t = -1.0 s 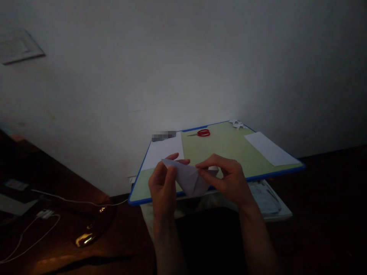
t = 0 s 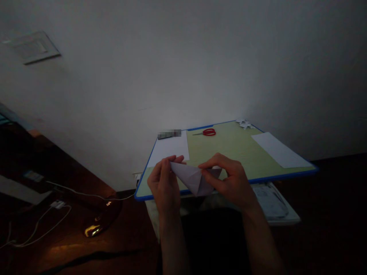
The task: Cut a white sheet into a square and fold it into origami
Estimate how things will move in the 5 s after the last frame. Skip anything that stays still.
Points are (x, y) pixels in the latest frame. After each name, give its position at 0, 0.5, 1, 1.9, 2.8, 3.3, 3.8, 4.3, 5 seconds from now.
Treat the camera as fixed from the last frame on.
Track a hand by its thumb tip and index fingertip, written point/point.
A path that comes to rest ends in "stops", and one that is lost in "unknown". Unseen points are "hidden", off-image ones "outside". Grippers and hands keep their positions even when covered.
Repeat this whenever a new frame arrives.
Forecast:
folded white paper: (195, 179) (195, 175) (194, 177) (197, 178) (201, 180) (201, 175) (199, 177) (197, 182) (197, 178)
left hand: (167, 158)/(174, 158) (180, 160)/(176, 153) (181, 161)/(180, 159) (181, 162)/(182, 165) (176, 164)/(178, 164) (189, 161)/(188, 165) (175, 160)/(183, 167) (168, 159)/(175, 166) (171, 160)/(174, 165)
right hand: (204, 170)/(200, 171) (205, 168)/(198, 168) (206, 171)/(193, 166) (205, 173)/(197, 166) (207, 171)/(201, 169) (209, 167)/(203, 163) (206, 169)/(200, 166) (203, 172)/(196, 170) (203, 170)/(197, 168)

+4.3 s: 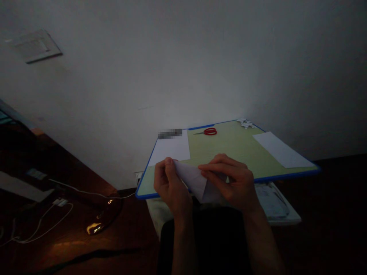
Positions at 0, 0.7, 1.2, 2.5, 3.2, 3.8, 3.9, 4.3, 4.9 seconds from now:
folded white paper: (198, 182) (198, 178) (197, 171) (209, 164) (218, 157) (211, 156) (209, 157) (207, 162) (219, 181)
left hand: (169, 159)/(176, 166) (172, 160)/(175, 165) (175, 157)/(182, 174) (181, 159)/(192, 165) (205, 166)/(203, 180) (199, 165)/(197, 161) (202, 165)/(196, 153) (198, 162)/(197, 157) (210, 172)/(211, 178)
right hand: (204, 172)/(197, 170) (204, 170)/(198, 168) (205, 165)/(200, 164) (219, 154)/(217, 150) (232, 149)/(231, 144) (220, 152)/(221, 147) (218, 153)/(219, 148) (217, 155)/(216, 148) (210, 169)/(213, 163)

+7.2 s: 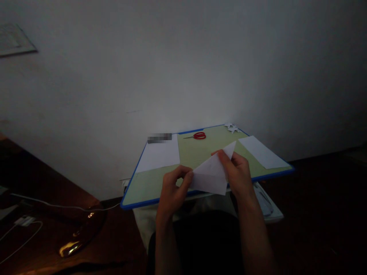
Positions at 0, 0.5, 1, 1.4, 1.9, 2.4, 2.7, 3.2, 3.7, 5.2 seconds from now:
folded white paper: (211, 174) (207, 169) (200, 160) (203, 161) (198, 167) (194, 169) (191, 167) (185, 170) (185, 169) (191, 190)
left hand: (191, 173)/(193, 180) (192, 168)/(191, 163) (187, 166)/(184, 158) (201, 175)/(192, 156) (189, 165)/(190, 169) (192, 168)/(192, 170) (187, 161)/(189, 165) (181, 160)/(183, 160) (183, 167)/(182, 159) (194, 181)/(189, 171)
right hand: (217, 151)/(212, 156) (218, 155)/(213, 143) (211, 165)/(210, 145) (206, 162)/(209, 146) (202, 166)/(203, 149) (198, 166)/(196, 154) (196, 166)/(194, 155) (190, 166)/(190, 157) (192, 167)/(190, 158) (200, 179)/(191, 170)

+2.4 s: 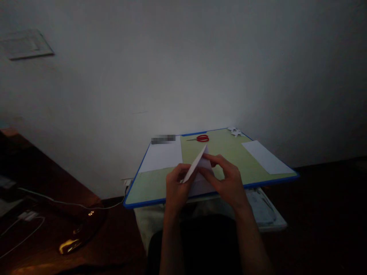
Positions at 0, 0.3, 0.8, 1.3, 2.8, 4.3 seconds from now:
folded white paper: (198, 170) (196, 169) (190, 171) (189, 170) (197, 191) (201, 198)
left hand: (197, 170)/(196, 171) (191, 163)/(194, 167) (185, 161)/(187, 161) (188, 168)/(186, 160) (199, 182)/(194, 172) (208, 192)/(199, 178)
right hand: (202, 168)/(201, 156) (201, 167)/(199, 157) (195, 168)/(195, 159) (196, 169)/(195, 160) (205, 180)/(197, 171) (205, 186)/(200, 175)

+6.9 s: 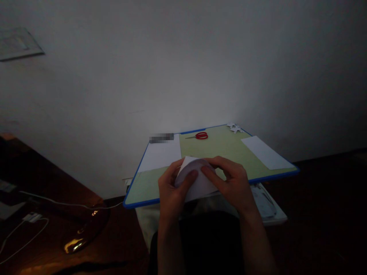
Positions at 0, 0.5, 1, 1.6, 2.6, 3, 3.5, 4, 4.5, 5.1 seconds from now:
folded white paper: (196, 177) (200, 171) (200, 175) (198, 183) (200, 184) (200, 176) (201, 174) (202, 174) (206, 183) (204, 178)
left hand: (197, 171)/(189, 159) (191, 170)/(188, 158) (192, 169)/(189, 162) (190, 167)/(192, 170) (194, 170)/(194, 170) (208, 186)/(196, 159) (200, 173)/(195, 162) (196, 172)/(195, 161) (199, 181)/(204, 172) (193, 177)/(198, 168)
right hand: (203, 168)/(199, 165) (206, 164)/(204, 162) (206, 168)/(199, 159) (201, 172)/(191, 167) (205, 176)/(189, 168) (207, 171)/(196, 162) (207, 170)/(200, 158) (203, 173)/(201, 157) (209, 182)/(205, 167) (213, 177)/(205, 162)

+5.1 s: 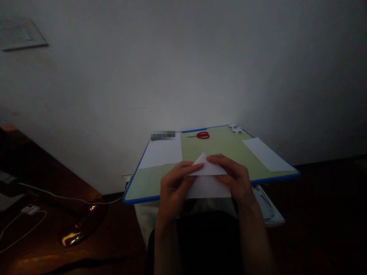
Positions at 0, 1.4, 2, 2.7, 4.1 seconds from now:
left hand: (195, 175)/(201, 166) (204, 175)/(204, 171) (206, 178)/(210, 177) (207, 182)/(210, 184) (198, 178)/(198, 178)
right hand: (215, 176)/(208, 161) (206, 173)/(206, 168) (209, 177)/(209, 173) (210, 180)/(209, 181) (203, 181)/(201, 177)

